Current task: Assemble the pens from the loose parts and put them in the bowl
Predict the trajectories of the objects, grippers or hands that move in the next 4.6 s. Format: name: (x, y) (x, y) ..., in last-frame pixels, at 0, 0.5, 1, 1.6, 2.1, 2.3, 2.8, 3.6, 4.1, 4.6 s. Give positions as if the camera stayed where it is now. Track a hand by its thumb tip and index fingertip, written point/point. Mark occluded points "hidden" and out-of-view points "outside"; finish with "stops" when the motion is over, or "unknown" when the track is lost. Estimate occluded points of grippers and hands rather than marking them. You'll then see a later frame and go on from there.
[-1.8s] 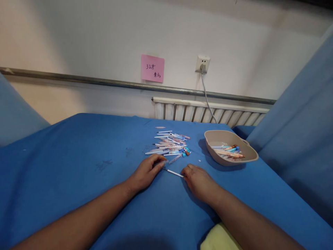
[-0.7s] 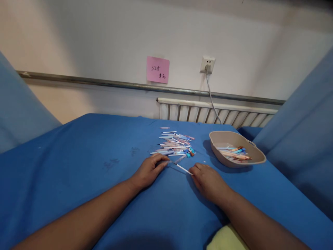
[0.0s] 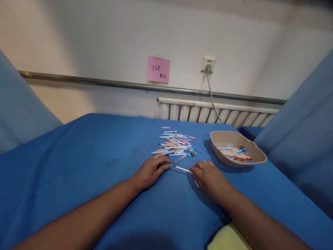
white pen refill: (184, 169) (183, 175) (184, 173) (174, 160) (181, 167) (181, 167) (182, 171) (183, 172) stops
translucent pale pen barrel: (170, 166) (174, 176) (170, 176) (163, 164) (168, 170) (168, 169) (167, 172) (167, 174) (170, 179) (174, 176)
pink patterned pen top: (181, 159) (181, 159) (181, 159) (185, 153) (194, 166) (194, 165) (195, 170) (195, 171) (192, 177) (193, 175)
left hand: (169, 165)/(173, 166) (178, 176)/(183, 178) (177, 176)/(177, 181) (167, 164)/(169, 167) (172, 171)/(175, 174) (173, 170)/(175, 174) (173, 173)/(176, 176) (174, 174)/(177, 178) (179, 185)/(181, 172) (176, 170)/(173, 175)
right hand: (195, 174)/(190, 174) (191, 172)/(190, 172) (191, 167)/(187, 166) (191, 160)/(187, 158) (200, 169)/(195, 168) (201, 169)/(195, 167) (203, 172)/(194, 170) (201, 172)/(196, 173) (192, 180)/(188, 180) (196, 177)/(191, 177)

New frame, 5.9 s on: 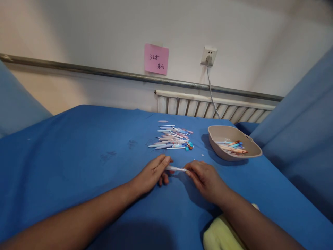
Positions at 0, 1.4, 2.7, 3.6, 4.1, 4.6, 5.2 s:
translucent pale pen barrel: (174, 169) (173, 166) (176, 162) (180, 166) (180, 167) (180, 168) (226, 131)
pink patterned pen top: (185, 170) (185, 168) (193, 161) (193, 161) (191, 161) (191, 161) (243, 135)
left hand: (172, 159)/(175, 163) (176, 173)/(175, 157) (172, 162)/(169, 164) (177, 172)/(178, 173) (176, 172)/(178, 175) (177, 173)/(177, 177) (174, 166)/(174, 163)
right hand: (188, 173)/(185, 174) (189, 171)/(185, 171) (190, 165)/(191, 153) (190, 166)/(189, 165) (196, 160)/(188, 157) (201, 154)/(192, 159) (253, 135)/(247, 135)

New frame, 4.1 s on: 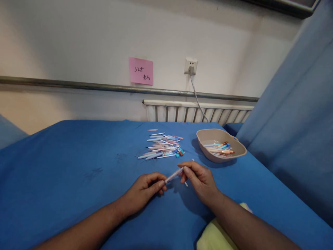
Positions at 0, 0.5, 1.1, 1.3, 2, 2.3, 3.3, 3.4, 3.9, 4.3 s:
translucent pale pen barrel: (171, 177) (171, 179) (213, 136) (214, 145) (212, 148) hidden hidden hidden hidden hidden
pink patterned pen top: (181, 170) (180, 170) (227, 138) (230, 145) hidden hidden hidden hidden hidden hidden
light blue pen barrel: hidden hidden hidden hidden hidden (155, 156) (162, 168) (162, 167) (157, 161) (157, 165)
white pen refill: hidden hidden hidden hidden hidden hidden (171, 170) (170, 169) (176, 164) (176, 166)
left hand: (167, 183)/(169, 187) (167, 184)/(169, 189) (164, 178)/(165, 174) (165, 179)/(166, 177) (160, 174)/(162, 172) (150, 160)/(154, 155) (164, 169)/(165, 169) (164, 167)/(165, 168) (158, 163)/(159, 163) (159, 167)/(161, 165)
right hand: (185, 169)/(177, 167) (189, 162)/(181, 168) (236, 137)/(231, 137) (240, 142)/(237, 143) (232, 147)/(232, 149) (202, 157)/(199, 156) (176, 170)/(172, 169) (175, 169)/(172, 171) (184, 169)/(179, 169) (184, 168)/(178, 167)

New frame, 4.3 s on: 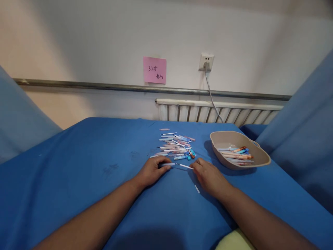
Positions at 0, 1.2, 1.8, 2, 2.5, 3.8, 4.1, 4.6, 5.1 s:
light blue pen barrel: (169, 165) (187, 179) (179, 163) (170, 156) (167, 153) (169, 166) (169, 166) (169, 167) (168, 169)
white pen refill: (187, 167) (193, 176) (183, 159) (173, 152) (169, 149) hidden hidden hidden hidden
light blue pen top: (180, 158) (180, 158) (180, 158) (180, 158) (175, 159) (186, 160) (186, 162) (183, 164) (183, 165)
left hand: (170, 167)/(172, 166) (187, 182)/(189, 184) (179, 167)/(178, 167) (173, 159)/(172, 160) (168, 156)/(167, 156) (173, 167)/(177, 167) (173, 167)/(176, 166) (173, 169)/(174, 167) (174, 169)/(175, 170)
right hand: (196, 171)/(189, 169) (198, 162)/(188, 159) (199, 162)/(196, 161) (194, 168)/(188, 160) (182, 159)/(178, 159) (187, 157)/(188, 163) (187, 160)/(188, 164) (184, 163)/(185, 167) (181, 168)/(181, 169)

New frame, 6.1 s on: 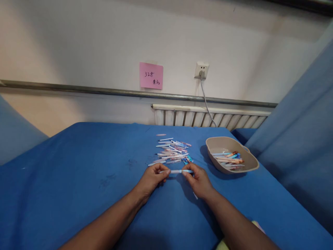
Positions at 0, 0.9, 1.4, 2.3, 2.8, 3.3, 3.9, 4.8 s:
light blue pen barrel: (173, 172) (171, 171) (175, 172) (174, 178) (172, 170) (169, 177) (170, 176) (174, 180)
light blue pen top: (186, 171) (186, 171) (187, 170) (182, 177) (174, 166) (172, 179) (178, 177) (183, 179)
small white stick insert: (196, 196) (196, 196) (196, 196) (196, 196) (196, 196) (193, 187) (189, 174) (189, 178)
left hand: (172, 170)/(167, 175) (172, 176)/(169, 169) (173, 173)/(170, 173) (177, 183)/(172, 182) (176, 176)/(173, 174) (174, 178)/(171, 175) (175, 178)/(174, 178) (177, 183)/(177, 183)
right hand: (183, 172)/(183, 174) (184, 172)/(183, 174) (183, 172)/(182, 169) (178, 181)/(178, 181) (197, 187)/(200, 189) (199, 193)/(192, 194) (191, 176)/(187, 172) (190, 174)/(195, 179)

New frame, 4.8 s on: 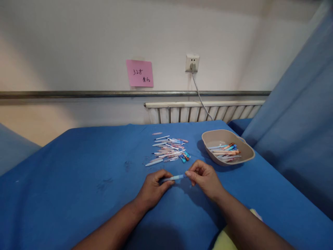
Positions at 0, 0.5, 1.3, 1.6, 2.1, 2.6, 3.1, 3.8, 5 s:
light blue pen barrel: (171, 179) (173, 177) (177, 177) (175, 177) (173, 174) (176, 176) (176, 178) (219, 151) hidden
left hand: (174, 182)/(174, 181) (176, 182)/(174, 182) (178, 182)/(178, 183) (176, 181)/(178, 180) (172, 178)/(175, 175) (175, 180)/(177, 176) (171, 173)/(172, 168) (164, 165)/(164, 164) (179, 183)/(177, 189)
right hand: (185, 172)/(191, 176) (194, 161)/(190, 169) (190, 164)/(188, 171) (191, 164)/(190, 171) (181, 176)/(183, 171) (183, 179)/(177, 167) (188, 175)/(184, 174) (229, 156)/(230, 154) (189, 177)/(183, 169)

